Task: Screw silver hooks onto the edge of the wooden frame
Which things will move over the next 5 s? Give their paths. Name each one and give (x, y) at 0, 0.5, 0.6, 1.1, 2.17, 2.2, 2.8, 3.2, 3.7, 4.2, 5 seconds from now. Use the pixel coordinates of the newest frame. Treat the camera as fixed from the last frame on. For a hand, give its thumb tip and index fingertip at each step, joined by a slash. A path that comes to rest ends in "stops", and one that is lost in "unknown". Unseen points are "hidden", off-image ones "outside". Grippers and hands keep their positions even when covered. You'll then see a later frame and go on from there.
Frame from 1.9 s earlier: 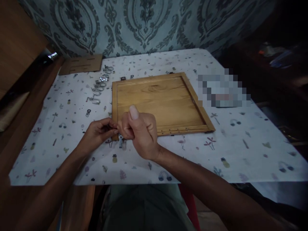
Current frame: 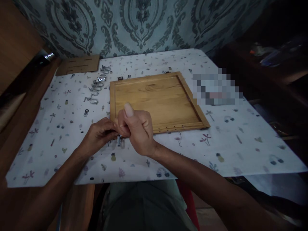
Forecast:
left hand: (120, 133)/(121, 134) (120, 133)/(121, 134) (120, 134)/(120, 134) (114, 127)/(115, 127) (85, 113)/(88, 113) (85, 114)/(87, 113) (117, 137)/(117, 136) (117, 136)/(120, 137) (115, 136)/(119, 139) (115, 135)/(119, 139) (115, 139)/(120, 136)

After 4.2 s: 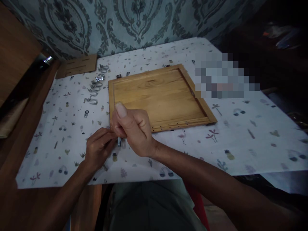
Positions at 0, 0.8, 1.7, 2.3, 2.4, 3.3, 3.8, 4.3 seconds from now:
left hand: (115, 135)/(120, 139) (115, 139)/(121, 137) (113, 134)/(117, 132) (117, 132)/(120, 133) (117, 132)/(120, 133) (117, 135)/(120, 135) stops

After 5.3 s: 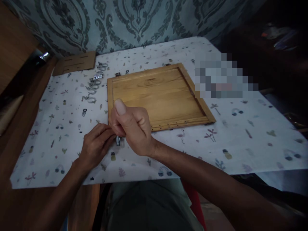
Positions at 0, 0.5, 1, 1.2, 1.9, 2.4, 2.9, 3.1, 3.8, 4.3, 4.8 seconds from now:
yellow and black screwdriver: hidden hidden hidden hidden hidden (119, 131) (117, 131) (116, 132) (104, 126) (106, 123) (101, 125)
left hand: (114, 134)/(118, 134) (114, 136)/(119, 134) (118, 146)/(117, 131) (122, 147)/(119, 130) (122, 144)/(119, 132) stops
right hand: (109, 99)/(125, 136) (111, 101)/(128, 136) (115, 105)/(126, 138) (116, 102)/(126, 138) (119, 107)/(124, 138) (156, 58)/(146, 117) (144, 68)/(141, 117) (141, 72)/(140, 119) (103, 111)/(93, 119) (86, 125)/(104, 115) (92, 117)/(95, 114)

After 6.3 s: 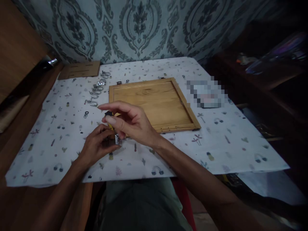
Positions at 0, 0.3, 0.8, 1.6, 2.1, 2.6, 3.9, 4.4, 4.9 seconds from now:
yellow and black screwdriver: (111, 123) (111, 124) (114, 121) (113, 116) (112, 117) (114, 118) (112, 122) (109, 123) (126, 121)
right hand: (103, 120)/(100, 114) (104, 121)/(102, 118) (101, 124)/(112, 115) (101, 122)/(108, 116) (102, 121)/(109, 117) (102, 122)/(109, 117) (95, 131)/(111, 125) (98, 133)/(115, 128) (113, 125)/(121, 125)

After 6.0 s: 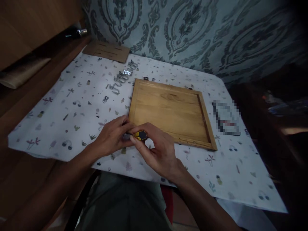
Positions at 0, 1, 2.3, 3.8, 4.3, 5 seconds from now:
yellow and black screwdriver: (139, 135) (157, 123) (158, 123) (160, 124) stops
left hand: (137, 137)/(132, 134) (137, 142)/(134, 130) (122, 146)/(122, 149) (134, 128)/(132, 128) (135, 128)/(132, 130) (138, 129)/(134, 130)
right hand: (133, 137)/(131, 135) (151, 122)/(151, 122) (151, 122)/(150, 122) (153, 123)/(152, 126) (153, 123)/(154, 126) (154, 123)/(155, 127)

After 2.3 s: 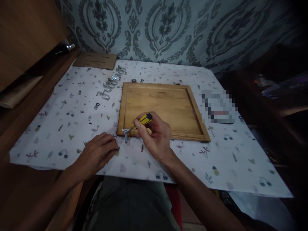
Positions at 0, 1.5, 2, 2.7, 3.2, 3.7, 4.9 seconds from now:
left hand: (116, 148)/(117, 152) (125, 130)/(124, 130) (126, 130)/(124, 132) (128, 130)/(126, 131) (127, 127)/(124, 128) (128, 142)/(124, 128) (127, 142)/(126, 129)
right hand: (135, 122)/(135, 122) (136, 123)/(137, 125) (136, 123)/(137, 125) (137, 122)/(139, 127) (137, 121)/(139, 127) (136, 121)/(138, 126) (134, 122)/(134, 122)

